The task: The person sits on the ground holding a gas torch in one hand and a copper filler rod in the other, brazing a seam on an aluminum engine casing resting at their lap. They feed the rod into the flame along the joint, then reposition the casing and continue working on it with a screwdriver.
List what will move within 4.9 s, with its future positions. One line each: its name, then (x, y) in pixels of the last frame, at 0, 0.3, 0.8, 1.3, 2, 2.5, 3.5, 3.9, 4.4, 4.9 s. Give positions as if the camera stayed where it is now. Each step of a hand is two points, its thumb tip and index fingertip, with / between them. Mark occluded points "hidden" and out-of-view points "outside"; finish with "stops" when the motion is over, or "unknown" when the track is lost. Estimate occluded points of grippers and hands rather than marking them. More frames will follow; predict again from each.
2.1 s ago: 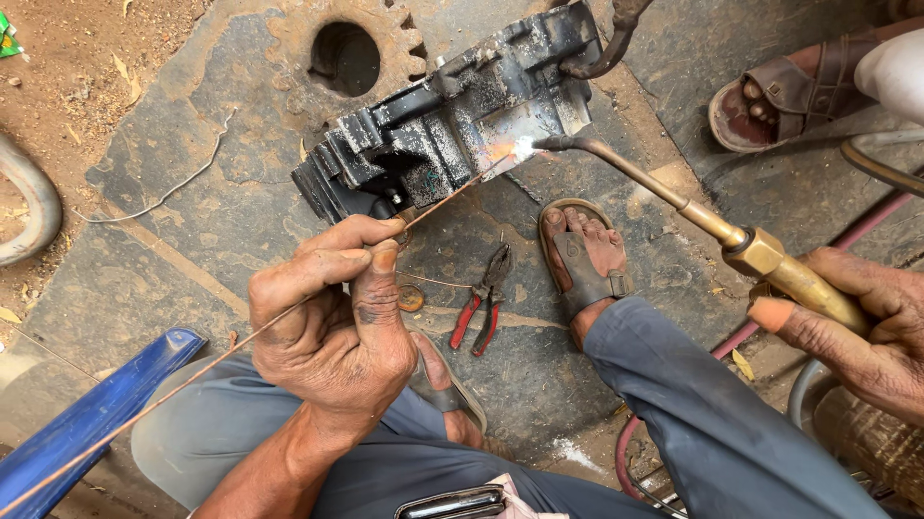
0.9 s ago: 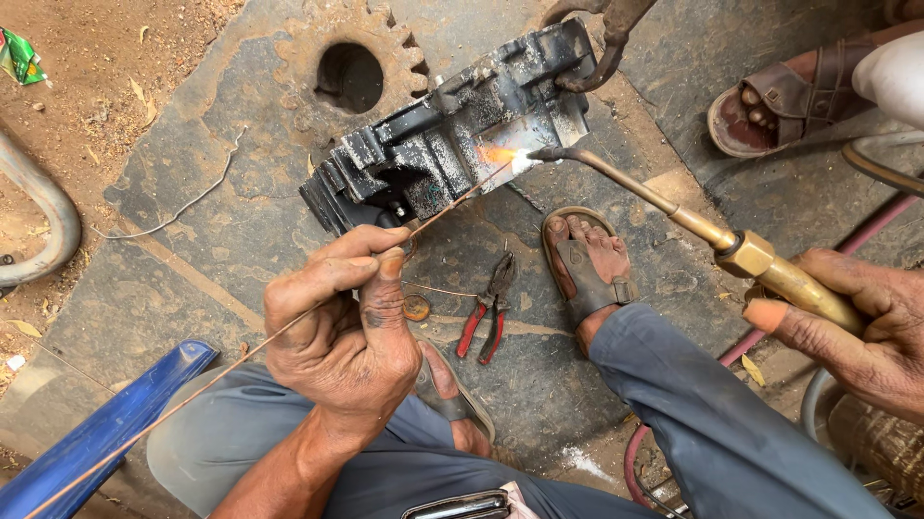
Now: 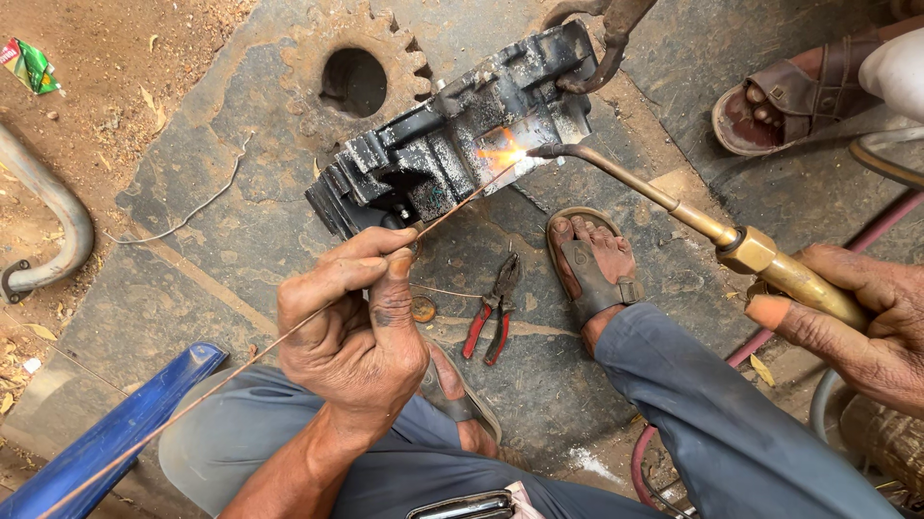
brass gas torch: (749, 251) (749, 251) (858, 344) (696, 312) (651, 304) (638, 305) (651, 308) (718, 331) (709, 302) (718, 295)
thin copper filler rod: (292, 330) (289, 334) (304, 353) (313, 365) (293, 367) (294, 369) (272, 377) (288, 201) (276, 198) (263, 213)
left hand: (404, 261)/(359, 265) (394, 264)/(348, 269) (156, 377)/(123, 398) (393, 305)/(378, 311) (405, 294)/(388, 296) (404, 296)/(391, 300) (393, 305)/(375, 308) (252, 229)/(127, 228) (371, 187)/(314, 181) (383, 196)/(320, 177)
right hand: (763, 319)/(769, 303) (759, 318)/(765, 302) (820, 386)/(813, 337) (700, 359)/(715, 354) (650, 344)/(666, 340) (641, 349)/(658, 350) (664, 356)/(681, 341) (709, 400)/(732, 378) (699, 364)/(736, 360) (706, 358)/(742, 348)

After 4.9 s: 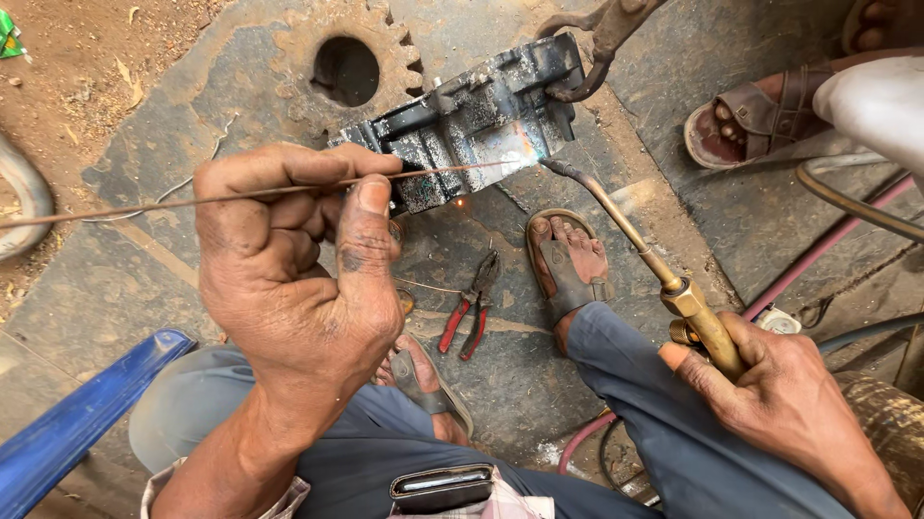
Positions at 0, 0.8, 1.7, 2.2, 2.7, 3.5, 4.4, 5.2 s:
thin copper filler rod: (260, 193) (275, 213) (288, 216) (290, 214) (291, 214) (293, 216) (261, 220) (268, 224)
left hand: (378, 184)/(319, 161) (388, 194)/(329, 179) (388, 200)/(331, 184) (383, 203)/(326, 183) (383, 202)/(326, 183) (382, 204)/(319, 185) (335, 202)/(264, 201) (355, 207)/(308, 201)
right hand: (668, 357)/(700, 349) (682, 343)/(704, 325) (679, 345)/(706, 333) (678, 342)/(705, 333) (671, 341)/(695, 323) (670, 340)/(696, 323) (669, 355)/(709, 357) (668, 343)/(694, 312)

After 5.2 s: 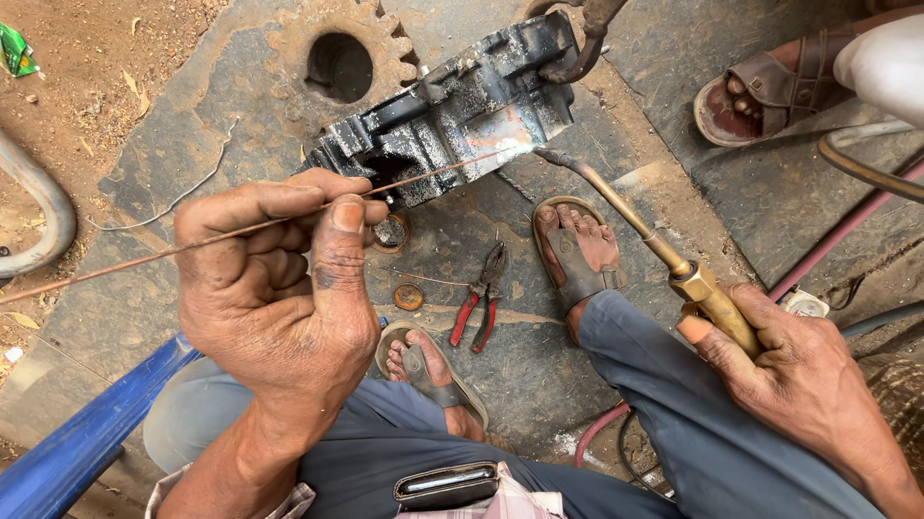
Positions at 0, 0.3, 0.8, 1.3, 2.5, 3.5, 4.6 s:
left hand: (347, 204)/(299, 200) (337, 201)/(277, 197) (348, 200)/(291, 187) (351, 204)/(295, 187) (353, 203)/(297, 192) (356, 205)/(303, 194) (351, 210)/(300, 203)

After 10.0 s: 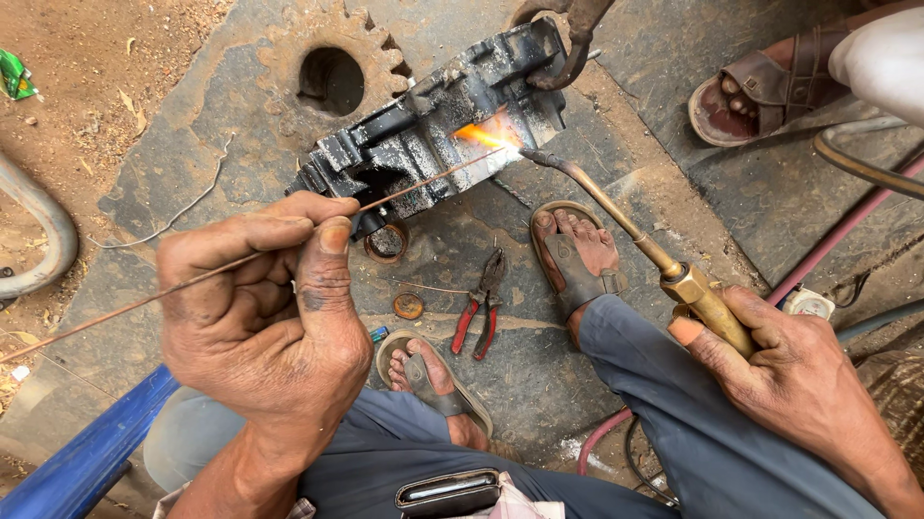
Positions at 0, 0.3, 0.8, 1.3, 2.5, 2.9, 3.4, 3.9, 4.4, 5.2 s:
brass gas torch: (684, 284) (709, 300) (840, 354) (890, 347) (790, 331) (756, 324) (761, 289) (723, 273) (678, 233) (682, 222)
thin copper filler rod: (253, 257) (217, 268) (195, 276) (255, 290) (240, 305) (284, 315) (327, 301) hidden hidden hidden
left hand: (331, 225)/(278, 233) (263, 244)/(196, 260) (205, 275)/(123, 283) (244, 289)/(158, 279) (226, 304)/(149, 283) (281, 312)/(225, 336) (333, 300)/(301, 309) (378, 315)/(379, 309) (321, 274)/(324, 280) (351, 214)/(313, 167)
right hand: (678, 331)/(703, 311) (698, 346)/(707, 317) (795, 392)/(786, 359) (856, 388)/(845, 365) (783, 380)/(780, 349) (747, 373)/(742, 340) (734, 336)/(739, 308) (702, 326)/(717, 273) (660, 284)/(678, 233) (738, 87)/(752, 107)

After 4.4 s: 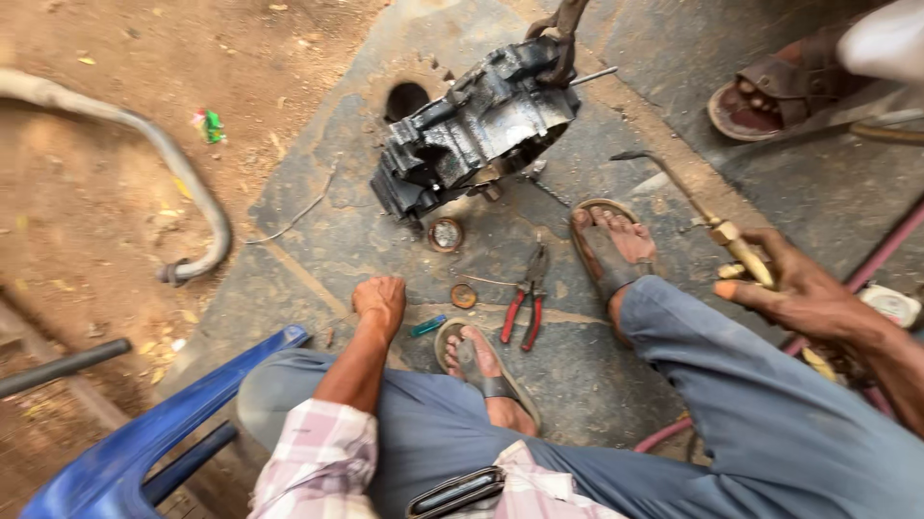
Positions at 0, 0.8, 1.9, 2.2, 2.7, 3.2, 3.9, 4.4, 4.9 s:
brass gas torch: (725, 234) (813, 264) stops
black aluminum engine casing: (476, 133) (476, 133) (494, 141) (466, 129) (437, 188) (448, 244) (458, 216) (485, 202) (415, 164)
left hand: (395, 283)/(397, 291) (420, 227)/(393, 190) (466, 196)/(409, 153) (434, 212)/(397, 171) (385, 267)/(375, 223) (421, 350)/(375, 288) (441, 328)/(394, 252) (474, 323)/(442, 273) (391, 252)/(319, 130)
right hand: (715, 291)/(736, 244) (753, 85)/(779, 105) (597, 83)/(581, 77) (599, 84)/(596, 89) (616, 167)/(619, 163) (642, 210)/(642, 216) (660, 186)/(657, 203) (694, 181)/(697, 197) (543, 235)/(539, 249)

